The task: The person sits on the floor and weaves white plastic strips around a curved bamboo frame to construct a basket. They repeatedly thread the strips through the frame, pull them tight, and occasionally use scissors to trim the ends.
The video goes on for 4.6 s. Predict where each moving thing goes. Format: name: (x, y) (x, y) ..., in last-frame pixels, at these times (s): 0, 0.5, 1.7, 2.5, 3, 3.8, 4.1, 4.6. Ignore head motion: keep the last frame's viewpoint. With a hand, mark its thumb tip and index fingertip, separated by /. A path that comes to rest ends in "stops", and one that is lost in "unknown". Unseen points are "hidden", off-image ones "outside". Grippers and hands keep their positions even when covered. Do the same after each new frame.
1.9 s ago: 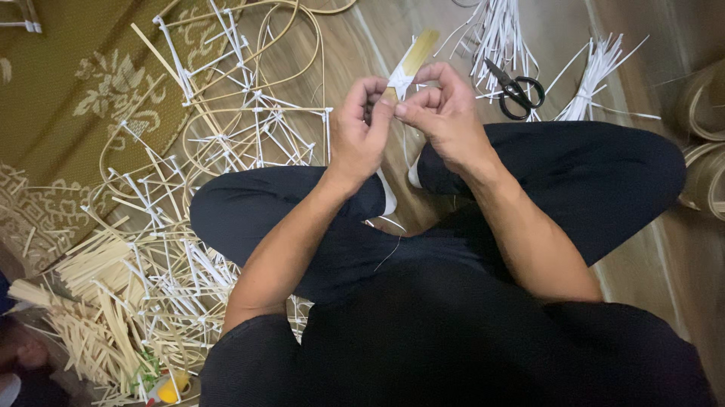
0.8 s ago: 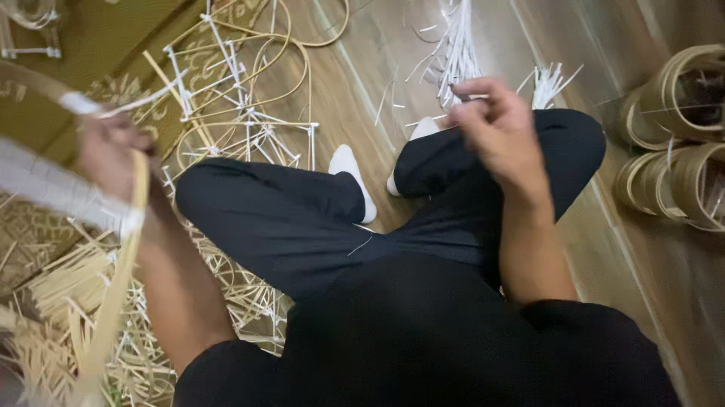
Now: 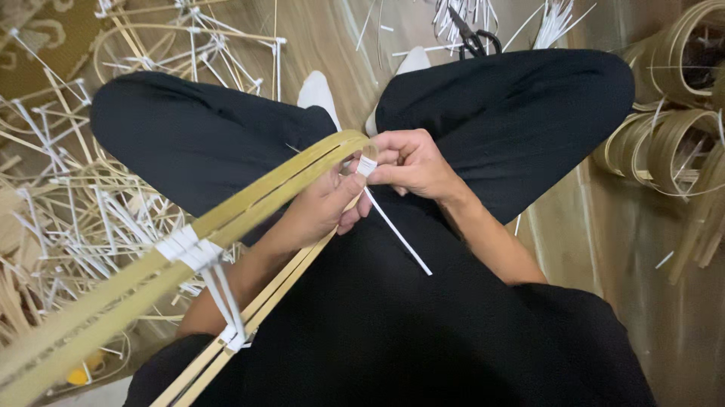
curved bamboo frame with white crossbars: (210, 254) (212, 284) (216, 262) (240, 250) (239, 254) (247, 260) (323, 303) (308, 248)
short white plastic strip: (397, 232) (402, 257) hidden hidden hidden hidden (402, 157) (396, 157)
left hand: (359, 173)/(369, 173) (356, 228)/(375, 214) (367, 217)/(368, 208) (365, 218)/(361, 211) (371, 217)/(365, 211) (368, 198)/(364, 187) (262, 134)/(265, 139) (380, 185)/(378, 160)
right hand: (371, 174)/(357, 153) (380, 200)/(368, 186) (378, 204)/(367, 192) (380, 203)/(373, 195) (377, 206)/(369, 198) (374, 207)/(369, 202) (374, 206)/(366, 200) (373, 207)/(370, 207)

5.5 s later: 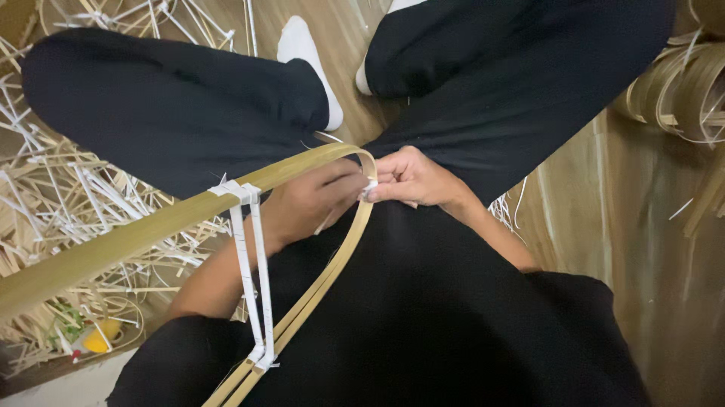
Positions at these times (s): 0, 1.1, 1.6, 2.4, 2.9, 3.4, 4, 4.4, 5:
curved bamboo frame with white crossbars: (249, 243) (234, 247) (215, 261) outside outside outside outside outside outside
black scissors: outside outside outside outside outside (465, 8) outside outside outside
short white plastic strip: hidden (326, 150) hidden hidden hidden outside outside outside outside
left hand: (357, 192)/(365, 180) (307, 150)/(303, 117) (277, 90)/(291, 103) outside outside outside outside (139, 8)/(196, 18) (154, 18)/(211, 31)
right hand: (368, 195)/(357, 190) (356, 188)/(341, 174) (434, 108)/(432, 56) (448, 127)/(454, 134) (472, 57)/(479, 52) (461, 41)/(474, 31) outside (308, 6)/outside (313, 14)/outside

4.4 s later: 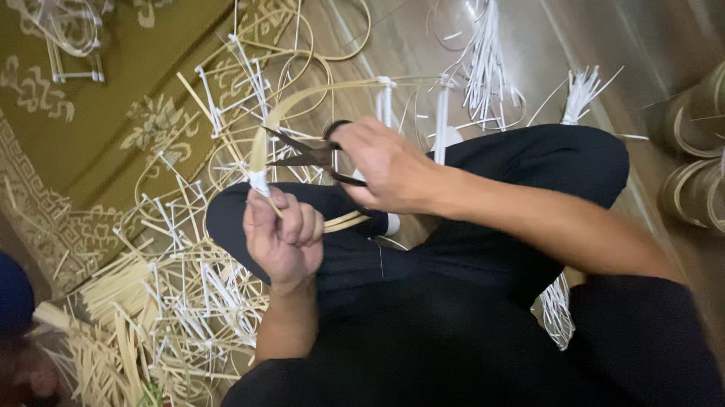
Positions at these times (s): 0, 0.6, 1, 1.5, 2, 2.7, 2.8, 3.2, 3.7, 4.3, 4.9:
curved bamboo frame with white crossbars: (328, 124) (324, 129) (323, 137) (328, 147) (283, 114) (382, 79) (384, 76) (382, 69) (389, 68) (372, 69) (342, 84)
black scissors: (317, 155) (323, 156) (329, 166) (353, 167) (638, 89) (505, 161) (501, 159) (492, 140) stops
short white plastic strip: (322, 77) (316, 78) (322, 149) (313, 48) (402, 46) hidden hidden hidden hidden hidden hidden
left hand: (250, 201)/(278, 202) (256, 203)/(286, 206) (266, 199)/(295, 203) (282, 187)/(303, 193) (263, 198)/(274, 173) (357, 110)/(362, 117) (359, 110)/(365, 117) (363, 101)/(367, 112) (369, 102)/(375, 111) (339, 98)/(351, 111) (257, 102)/(281, 113)
right hand: (344, 182)/(334, 141) (349, 182)/(338, 142) (345, 182)/(364, 164) (359, 183)/(379, 169) (606, 85)/(595, 101) (490, 203)/(489, 208) (487, 198)/(487, 203) (516, 109)/(518, 106) (492, 108)/(503, 97) (494, 108)/(503, 101) (499, 95)/(506, 83)

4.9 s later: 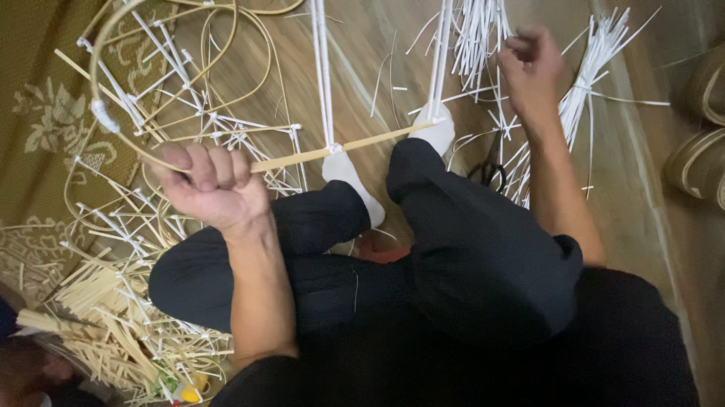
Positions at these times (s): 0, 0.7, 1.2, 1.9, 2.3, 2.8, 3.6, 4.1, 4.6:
curved bamboo frame with white crossbars: (272, 96) (290, 83) (261, 80) (282, 114) (286, 113) (298, 123) (413, 205) (297, 196) (439, 198)
long white plastic strip: hidden hidden hidden (502, 49) (496, 70) (477, 113) (395, 306) (412, 297) (428, 288)
left hand: (143, 165)/(186, 175) (148, 156)/(180, 170) (120, 194)/(164, 185) (245, 218)/(269, 202) (252, 212)/(276, 195) (273, 186)/(280, 187) (370, 274)/(387, 264) (266, 255)/(298, 250) (393, 266)/(406, 254)
right hand: (505, 55)/(517, 32) (454, 132)/(462, 120) (484, 100)/(495, 77) (483, 70)/(502, 41) (504, 28)/(522, 6) (521, 137)/(529, 130) (437, 354)/(445, 377) outside (491, 334)/(485, 342)

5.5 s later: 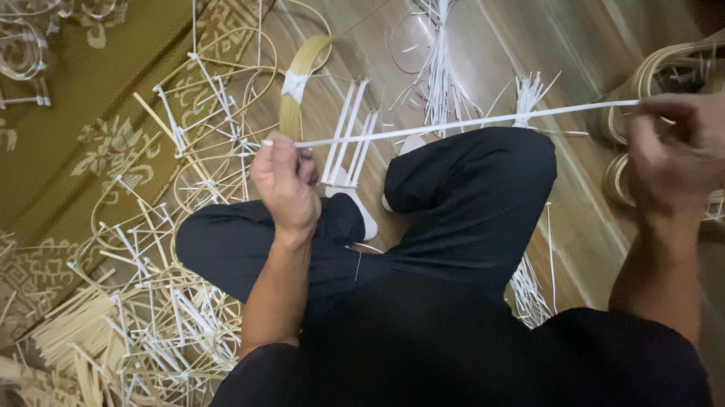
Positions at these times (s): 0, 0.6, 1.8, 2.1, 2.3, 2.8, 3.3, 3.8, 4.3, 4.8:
curved bamboo frame with white crossbars: (317, 113) (318, 98) (313, 99) (308, 100) (309, 99) (338, 95) (322, 99) (327, 112) (331, 109) (335, 115)
long white plastic strip: (453, 124) (569, 127) hidden hidden hidden hidden hidden hidden hidden hidden
long white plastic strip: hidden hidden hidden (440, 96) (427, 136) (561, 34) (336, 157) (342, 162) (363, 146) (360, 172)
left hand: (281, 138)/(299, 155) (288, 136)/(303, 151) (281, 136)/(300, 150) (279, 138)/(296, 150) (282, 137)/(297, 151) (315, 143)/(327, 153) (341, 162)/(328, 146) (341, 163)/(341, 157) (343, 158)/(342, 161) (338, 170)/(336, 168)
right hand: (649, 129)/(644, 123) (604, 147)/(597, 147) (427, 116)/(437, 109) (444, 102)/(455, 92) (442, 161)/(450, 147) (513, 104)/(541, 66) (358, 152)/(345, 140) (352, 169)/(344, 161) (369, 166)/(362, 132) (377, 186)/(377, 185)

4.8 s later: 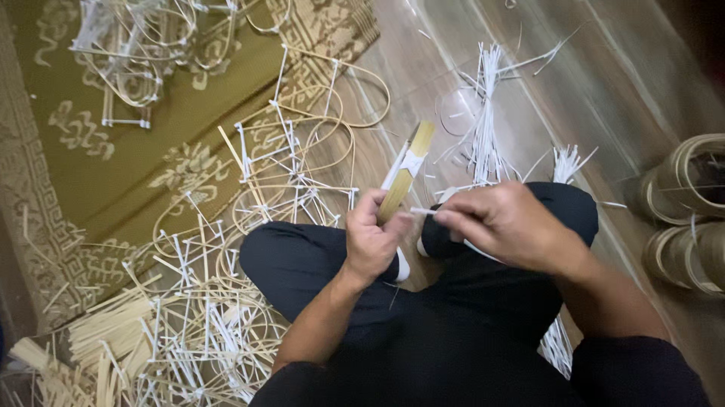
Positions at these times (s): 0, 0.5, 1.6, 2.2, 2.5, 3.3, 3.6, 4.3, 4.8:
curved bamboo frame with white crossbars: (408, 165) (412, 174) (457, 208) (451, 206) (445, 191) (438, 176) (425, 161) (380, 151) (386, 206)
long white plastic strip: (425, 211) (419, 214) (403, 215) (398, 211) (396, 201) (398, 213) (387, 238) (466, 254) (460, 298)
left hand: (405, 209)/(401, 208) (400, 209)/(402, 213) (413, 232)/(421, 245) (404, 228)/(411, 244) (404, 218)/(416, 222) (404, 188)/(409, 193) (391, 191)/(394, 203) (365, 181)/(367, 194) (415, 225)/(422, 232)
right hand: (442, 223)/(440, 223) (435, 218)/(442, 232) (403, 202)/(398, 199) (389, 200)/(382, 196) (424, 222)/(417, 202) (421, 228)/(427, 228) (437, 245)/(436, 244) (492, 313)/(474, 282) (460, 227)/(457, 232)

